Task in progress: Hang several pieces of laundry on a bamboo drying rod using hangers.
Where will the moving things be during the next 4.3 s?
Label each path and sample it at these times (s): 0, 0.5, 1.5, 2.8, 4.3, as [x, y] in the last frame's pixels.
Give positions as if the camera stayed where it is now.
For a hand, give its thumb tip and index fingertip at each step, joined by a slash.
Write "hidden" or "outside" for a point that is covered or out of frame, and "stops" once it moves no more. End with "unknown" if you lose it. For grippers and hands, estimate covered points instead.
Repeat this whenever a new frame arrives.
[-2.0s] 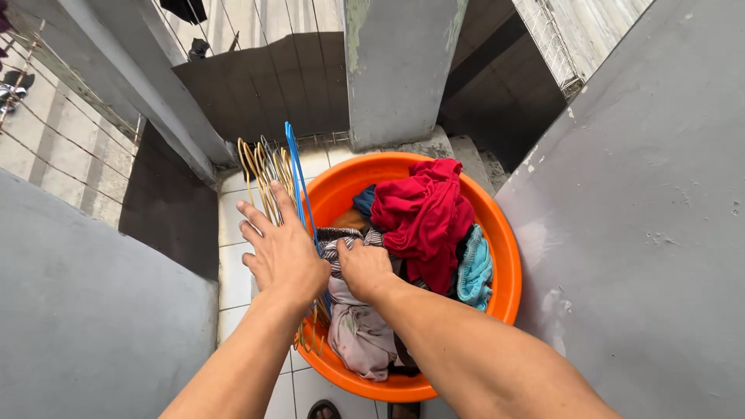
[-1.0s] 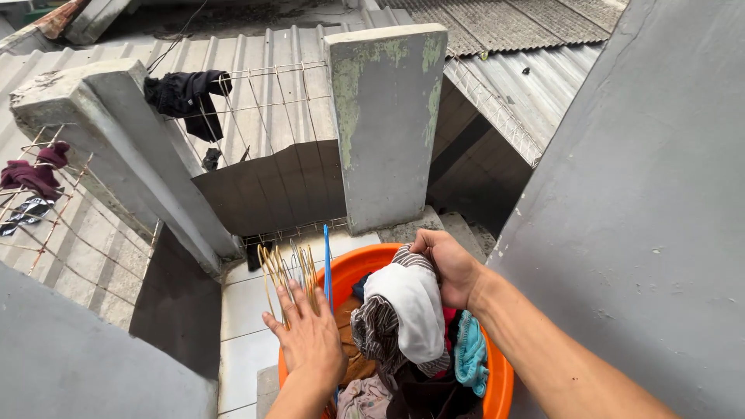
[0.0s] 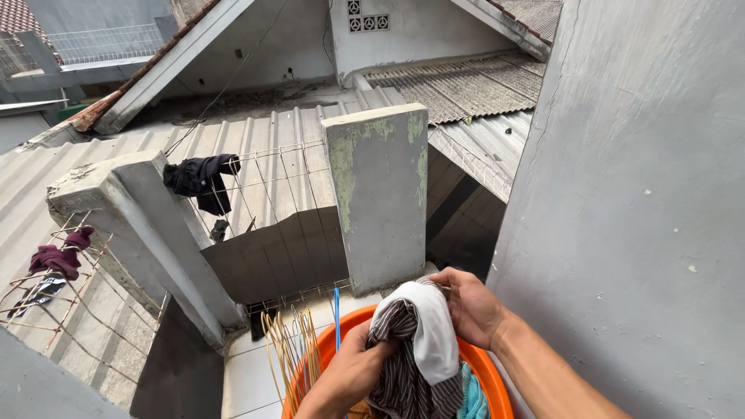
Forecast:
brown and white striped shorts: [413, 349] [410, 360] [416, 365] [413, 336] [400, 320]
left hand: [405, 342]/[413, 334] [378, 324]/[361, 341] [367, 357]/[371, 316] [387, 289]/[369, 256] [353, 259]/[357, 263]
right hand: [433, 276]/[413, 292] [452, 291]/[437, 295] [437, 305]/[412, 286] [412, 260]/[398, 245] [438, 252]/[446, 235]

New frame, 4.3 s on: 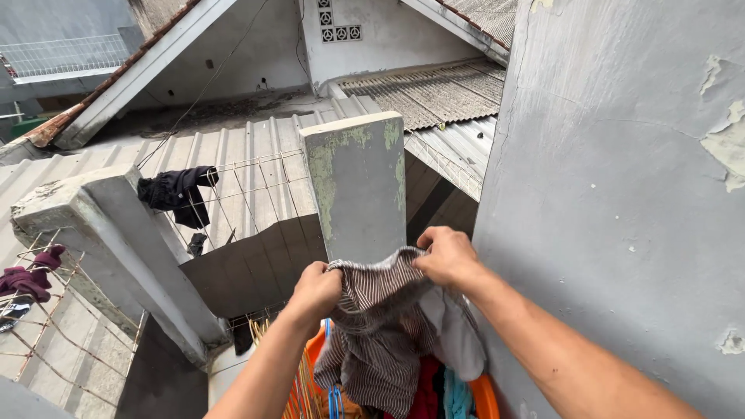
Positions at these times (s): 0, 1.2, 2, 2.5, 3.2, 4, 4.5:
brown and white striped shorts: [384, 332] [393, 341] [391, 342] [393, 344] [407, 340] [405, 339] [397, 341]
blue wire hanger: [333, 396] [331, 398] [332, 405] [332, 396] [343, 383] [350, 402] [326, 335]
left hand: [335, 275]/[340, 279] [345, 286]/[350, 289] [332, 301]/[334, 298] [334, 318]/[331, 313] [337, 320]/[333, 318] [345, 351]/[329, 339] [321, 374]/[322, 343]
right hand: [416, 263]/[423, 245] [328, 366]/[335, 381] [336, 357]/[339, 357] [352, 364]/[356, 370] [353, 329]/[356, 336] [358, 352]/[365, 355] [359, 365]/[367, 370]

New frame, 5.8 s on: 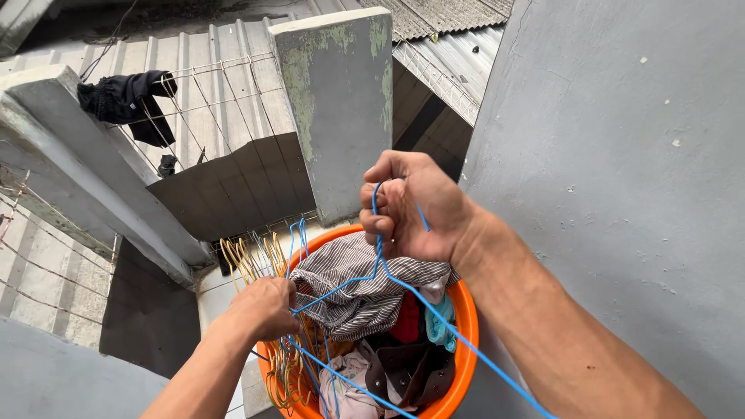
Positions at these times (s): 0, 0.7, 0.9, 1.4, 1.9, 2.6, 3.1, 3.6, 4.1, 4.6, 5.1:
brown and white striped shorts: [355, 285] [355, 285] [355, 285] [372, 284] [369, 286] [359, 249] [354, 216] [344, 283] [349, 284] [378, 249] [386, 193]
blue wire hanger: [384, 303] [413, 137] [346, 145] [391, 201] [391, 229] [405, 175] [405, 159] [405, 220] [437, 250] [375, 201] [377, 135]
left hand: [297, 332]/[288, 308] [372, 228]/[385, 267] [388, 243]/[402, 269] [318, 304]/[323, 286] [322, 294]/[320, 286] [309, 186]/[317, 153] [271, 178]/[277, 149] [299, 198]/[290, 208] [317, 182]/[293, 203] [372, 158]/[380, 169] [360, 42]/[375, 53]
right hand: [368, 169]/[377, 199] [416, 46]/[356, 96] [391, 97]/[346, 144] [400, 154]/[386, 186] [384, 209]/[390, 226] [416, 163]/[408, 159] [419, 172]/[412, 160] [398, 196]/[394, 194] [432, 201]/[416, 206] [378, 170]/[387, 151] [378, 178]/[378, 173]

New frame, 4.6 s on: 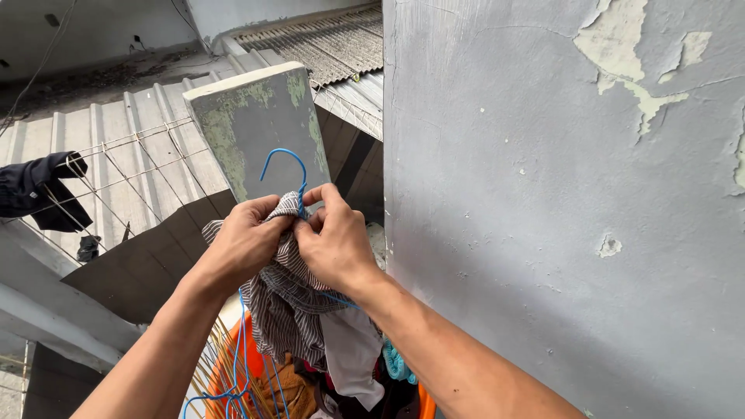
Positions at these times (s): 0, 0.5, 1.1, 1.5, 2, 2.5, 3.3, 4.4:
brown and white striped shorts: [303, 297] [298, 248] [233, 200] [212, 191] [25, 165] hidden hidden hidden
blue wire hanger: [303, 250] [289, 192] [200, 123] [158, 111] outside hidden hidden hidden
left hand: [293, 211]/[303, 219] [258, 117]/[273, 123] [173, 83]/[174, 68] [124, 31]/[140, 42] outside unknown
right hand: [298, 222]/[305, 202] [300, 229]/[302, 223] [355, 198]/[344, 192] [234, 129]/[239, 112] [56, 6]/[64, 0] unknown

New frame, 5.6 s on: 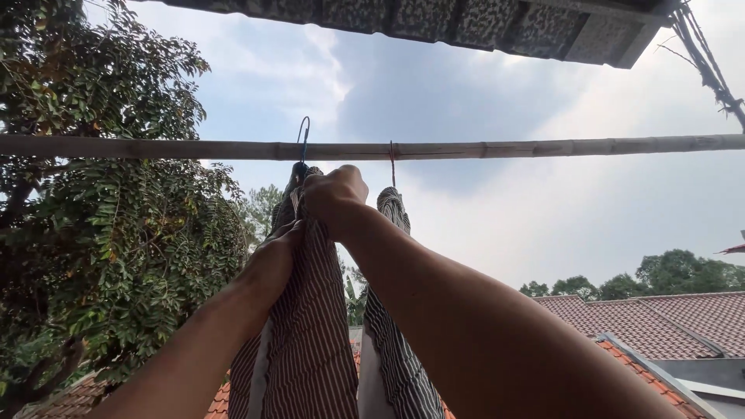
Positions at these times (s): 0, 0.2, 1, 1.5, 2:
brown and white striped shorts: [297, 320] [299, 319] [285, 345] outside hidden
blue wire hanger: [299, 198] [294, 203] [303, 233] hidden hidden
left hand: [299, 228]/[306, 234] [295, 233]/[318, 258] [262, 237]/[288, 269] [335, 216]/[314, 203] [667, 341]/[640, 332]
right hand: [311, 185]/[316, 202] [308, 190]/[312, 209] [292, 221]/[294, 239] [357, 230]/[369, 239] outside

